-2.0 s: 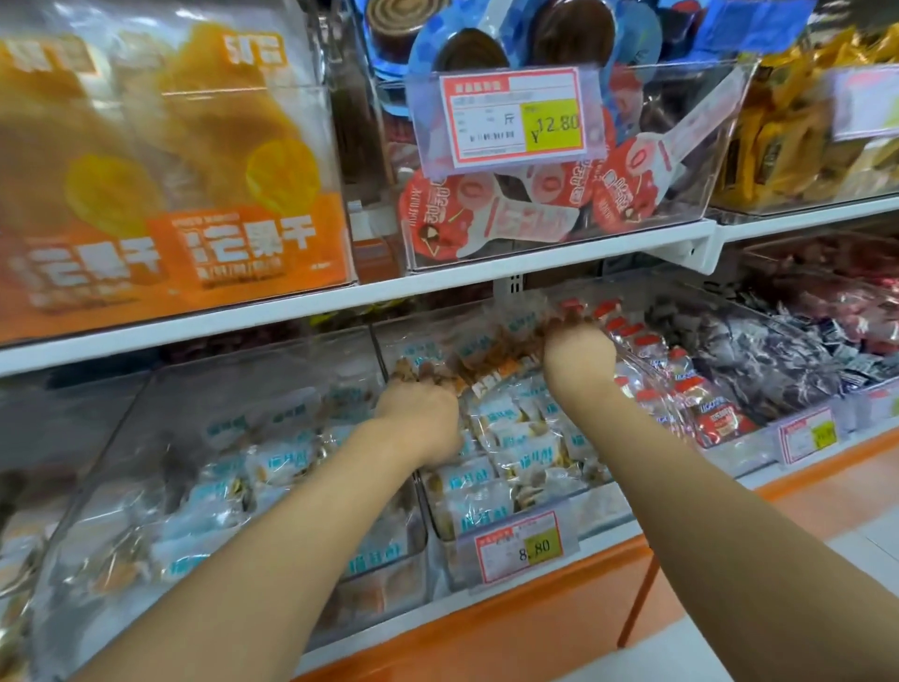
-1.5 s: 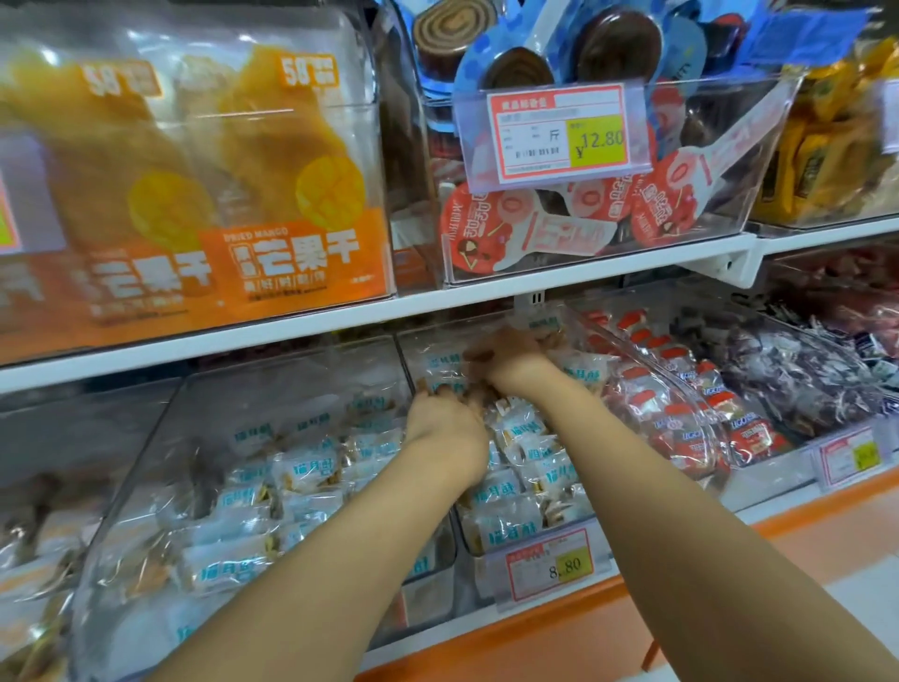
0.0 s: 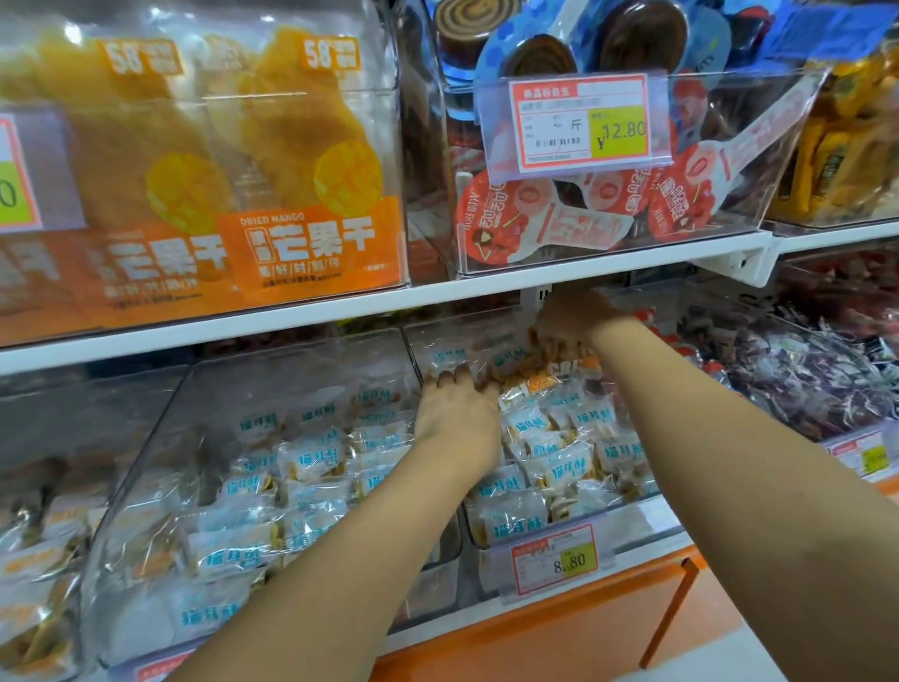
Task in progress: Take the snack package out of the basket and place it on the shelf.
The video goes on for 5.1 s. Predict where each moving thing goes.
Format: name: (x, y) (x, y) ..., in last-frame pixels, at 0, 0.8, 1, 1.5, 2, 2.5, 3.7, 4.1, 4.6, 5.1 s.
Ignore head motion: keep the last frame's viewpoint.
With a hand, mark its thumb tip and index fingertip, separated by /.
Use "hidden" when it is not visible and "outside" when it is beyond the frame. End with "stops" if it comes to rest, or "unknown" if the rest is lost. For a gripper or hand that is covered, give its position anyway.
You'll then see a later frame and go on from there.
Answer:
clear snack packet with blue lettering: hidden hidden hidden hidden hidden hidden (415, 545) (465, 426) (474, 400) (473, 405)
left hand: (486, 428)/(492, 374) (548, 422)/(520, 403) (539, 418)/(513, 393) (547, 413)/(537, 426) outside outside (231, 604)/(304, 657) (368, 452)/(409, 490) (476, 467)/(428, 428) (422, 536)/(430, 519)
right hand: (543, 318)/(551, 332) (576, 373)/(532, 338) (587, 366)/(540, 334) (604, 399)/(568, 349) outside outside (439, 534)/(399, 573) (439, 488)/(430, 479) (483, 418)/(482, 420) (485, 410)/(504, 429)

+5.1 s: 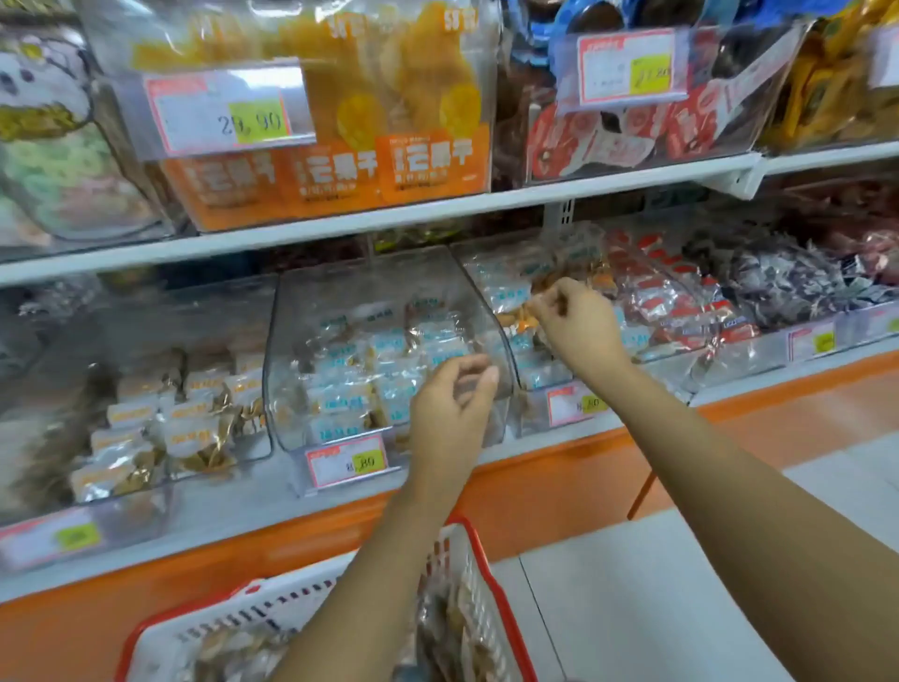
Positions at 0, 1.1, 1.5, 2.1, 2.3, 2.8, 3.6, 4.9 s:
clear snack packet with blue lettering: hidden outside outside (483, 494) (498, 466) (566, 347) (544, 304) (554, 293)
left hand: (493, 371)/(496, 364) outside (418, 681)/outside (425, 448)/(435, 475) (440, 404)/(444, 433) (571, 282)/(561, 305) (523, 331)/(514, 319) outside
right hand: (529, 298)/(544, 311) outside/(477, 647) outside/(467, 632) (521, 470)/(521, 489) (547, 447)/(564, 458) (570, 367)/(563, 362) (560, 291)/(571, 292) outside/(498, 630)

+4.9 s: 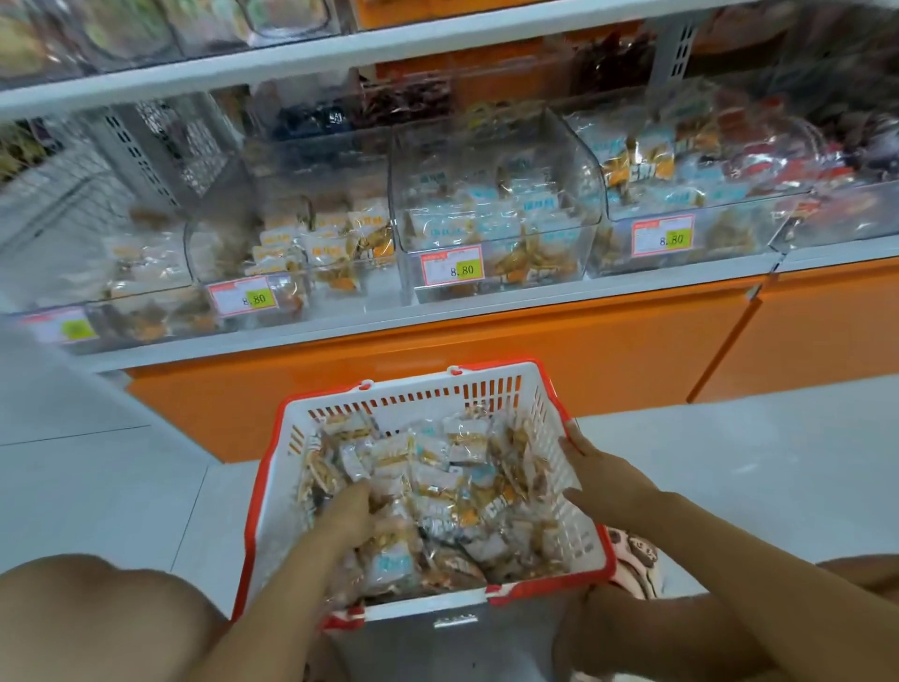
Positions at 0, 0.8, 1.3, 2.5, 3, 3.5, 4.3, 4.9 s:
clear snack packet with blue lettering: hidden (433, 459) (542, 329) (689, 170) (735, 113) (693, 151) (708, 142) (708, 142)
left hand: (403, 521)/(385, 505) (441, 453)/(418, 435) (512, 342)/(522, 367) (635, 147)/(671, 157) (692, 159)/(685, 170) (678, 173)/(677, 156) (535, 333)/(511, 358) (551, 469)/(537, 495)
right hand: (564, 484)/(561, 429) (532, 457)/(538, 417) (554, 360)/(555, 350) (749, 138)/(738, 152) (774, 85)/(765, 93) (738, 101)/(733, 82) (584, 348)/(610, 345) (622, 469)/(570, 413)

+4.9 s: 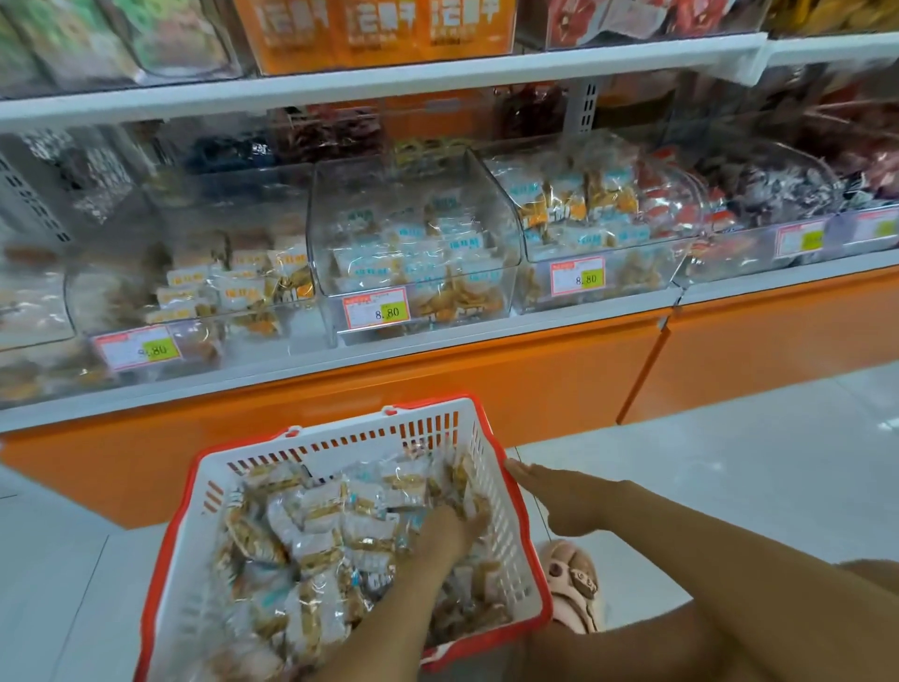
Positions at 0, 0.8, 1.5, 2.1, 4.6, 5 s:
clear snack packet with blue lettering: hidden (454, 433) (574, 181) (532, 209) (523, 202) (523, 202)
clear snack packet with blue lettering: hidden hidden hidden hidden (559, 289) (601, 202)
left hand: (489, 509)/(476, 536) (432, 463)/(433, 474) (486, 245)/(493, 236) (499, 272)/(508, 271) (557, 295)/(542, 276) (578, 192)/(575, 207)
right hand: (556, 504)/(504, 450) (481, 464)/(472, 442) (569, 188)/(566, 195) (524, 212)/(534, 218) (574, 293)/(552, 290) (598, 160)/(596, 155)

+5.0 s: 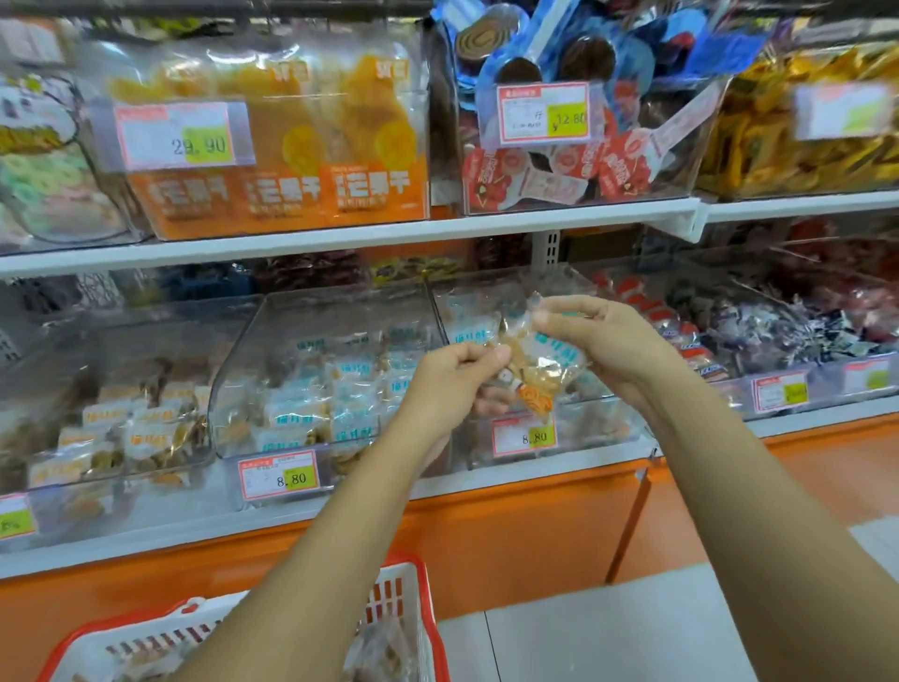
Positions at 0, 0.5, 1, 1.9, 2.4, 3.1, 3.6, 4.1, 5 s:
clear snack packet with blue lettering: (535, 363) (533, 329) (526, 339) (537, 340) stops
clear snack packet with blue lettering: hidden hidden hidden hidden hidden (450, 434) (596, 325) (577, 322) (589, 333)
left hand: (508, 352)/(509, 365) (490, 356)/(491, 324) (495, 381)/(497, 334) outside outside (407, 406)/(413, 415) (519, 359)/(522, 341) (541, 362)/(537, 324) (357, 612)/(343, 646)
right hand: (526, 321)/(530, 311) (553, 334)/(549, 326) (552, 354)/(557, 319) outside/(432, 679) (486, 618)/(491, 625) (463, 414)/(466, 414) (618, 311)/(617, 311) (608, 315)/(607, 316) (377, 579)/(395, 577)

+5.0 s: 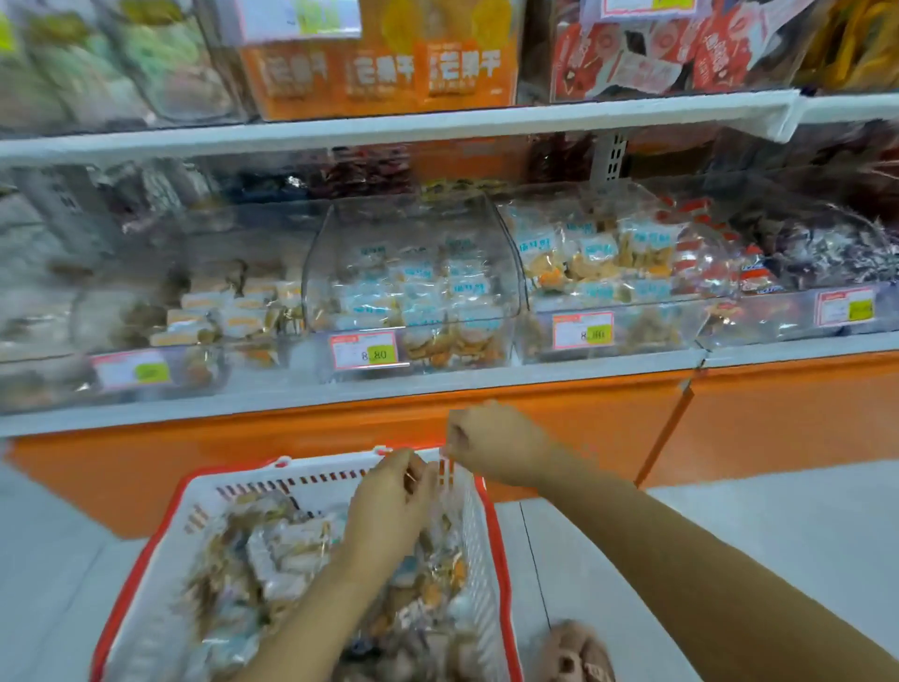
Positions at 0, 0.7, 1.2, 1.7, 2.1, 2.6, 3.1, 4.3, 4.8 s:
clear snack packet with blue lettering: hidden hidden (409, 548) (548, 205) (564, 247) (557, 266) (550, 271) stops
left hand: (430, 465)/(420, 486) (411, 606)/(404, 617) (392, 556)/(388, 562) (465, 322)/(468, 306) (496, 331)/(495, 300) (488, 330)/(493, 302) (481, 336)/(486, 311) (421, 619)/(434, 622) (412, 413)/(423, 409)
right hand: (447, 440)/(461, 442) (491, 536)/(477, 526) (411, 491)/(430, 470) (532, 233)/(540, 229) (559, 252)/(587, 242) (549, 279)/(570, 267) (568, 278)/(575, 285) (470, 532)/(468, 512) (459, 379)/(427, 411)

